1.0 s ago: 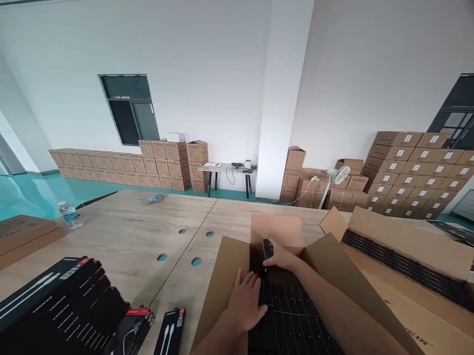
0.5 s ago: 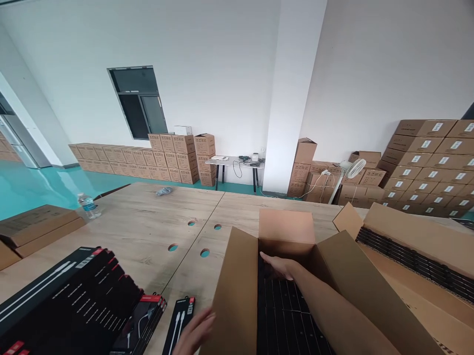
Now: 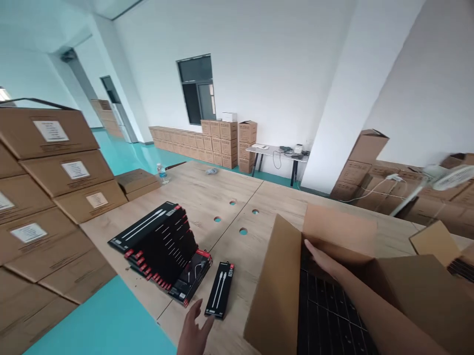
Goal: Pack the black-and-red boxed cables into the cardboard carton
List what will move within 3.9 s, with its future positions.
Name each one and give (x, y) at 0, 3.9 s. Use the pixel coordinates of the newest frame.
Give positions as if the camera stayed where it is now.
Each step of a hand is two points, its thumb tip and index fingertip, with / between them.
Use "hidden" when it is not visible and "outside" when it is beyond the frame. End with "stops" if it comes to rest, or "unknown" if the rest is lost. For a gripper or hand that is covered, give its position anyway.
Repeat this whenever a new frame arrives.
right hand: (303, 237)/(300, 243) (324, 231)/(310, 224)

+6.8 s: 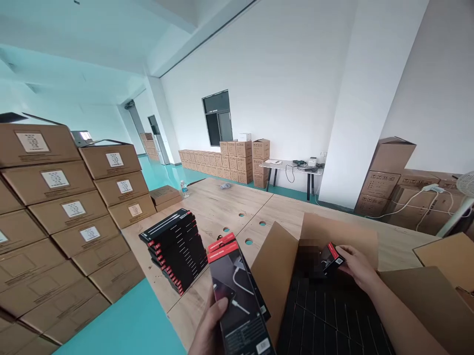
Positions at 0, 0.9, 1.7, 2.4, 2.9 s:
bunch of black-and-red cable boxes: (237, 296) (291, 270) (342, 237) (266, 258) (257, 269)
black-and-red cable box: hidden hidden hidden (322, 298) (330, 291)
left hand: (224, 294)/(223, 270) (282, 260)/(292, 263) (328, 237)/(329, 231) (254, 253)/(258, 247) (245, 262)/(248, 259)
right hand: (333, 246)/(337, 249) (314, 234)/(297, 240) (345, 239)/(356, 227) (320, 304)/(320, 294) (330, 263)/(329, 268)

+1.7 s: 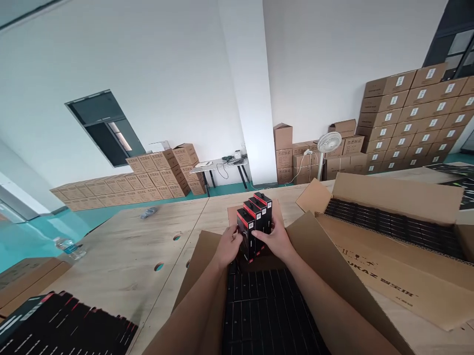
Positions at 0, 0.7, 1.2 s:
bunch of black-and-red cable boxes: (254, 227) (185, 298) (176, 322)
black-and-red cable box: hidden (258, 289) (263, 277)
left hand: (245, 233)/(246, 225) (171, 303)/(172, 293) (159, 325)/(160, 319)
right hand: (253, 230)/(261, 213) (258, 297)/(256, 286) (256, 252)/(259, 255)

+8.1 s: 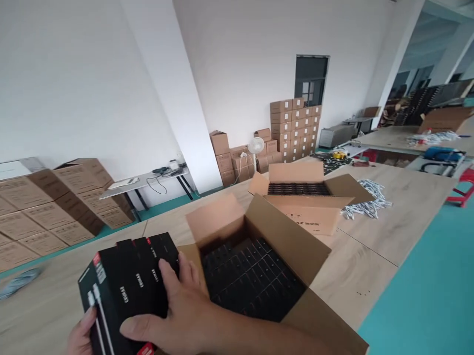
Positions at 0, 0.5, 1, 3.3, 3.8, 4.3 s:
bunch of black-and-red cable boxes: (133, 294) (183, 272) (216, 258) hidden hidden hidden

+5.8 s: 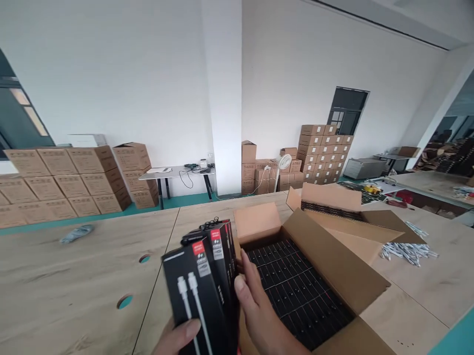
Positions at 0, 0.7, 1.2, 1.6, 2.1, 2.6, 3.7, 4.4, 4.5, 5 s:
bunch of six black-and-red cable boxes: (204, 291) (258, 235) (268, 231) (263, 230) (265, 220) (259, 250) (251, 258) (263, 266) (267, 268) (264, 219)
right hand: (235, 279)/(236, 251) (275, 232)/(270, 222) (275, 239)/(277, 228) (274, 236)/(272, 226) (279, 216)/(278, 206) (263, 232)/(254, 241) (267, 241)/(263, 234) (275, 257)/(267, 241) (277, 259)/(262, 258) (274, 223)/(271, 216)

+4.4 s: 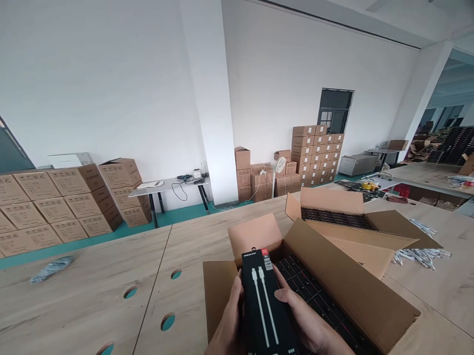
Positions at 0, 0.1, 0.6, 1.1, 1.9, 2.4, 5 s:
bunch of six black-and-red cable boxes: (265, 302) (270, 303) (262, 238) (265, 251) (264, 252) (271, 253) (257, 267)
left hand: (239, 275)/(259, 278) (243, 273)/(260, 280) (256, 239)/(241, 224) (257, 259)/(247, 247) (257, 270)/(249, 241) (264, 274)/(266, 236) (253, 327)/(237, 292)
right hand: (279, 290)/(268, 265) (282, 291)/(264, 288) (275, 241)/(270, 232) (272, 247)/(270, 242) unknown

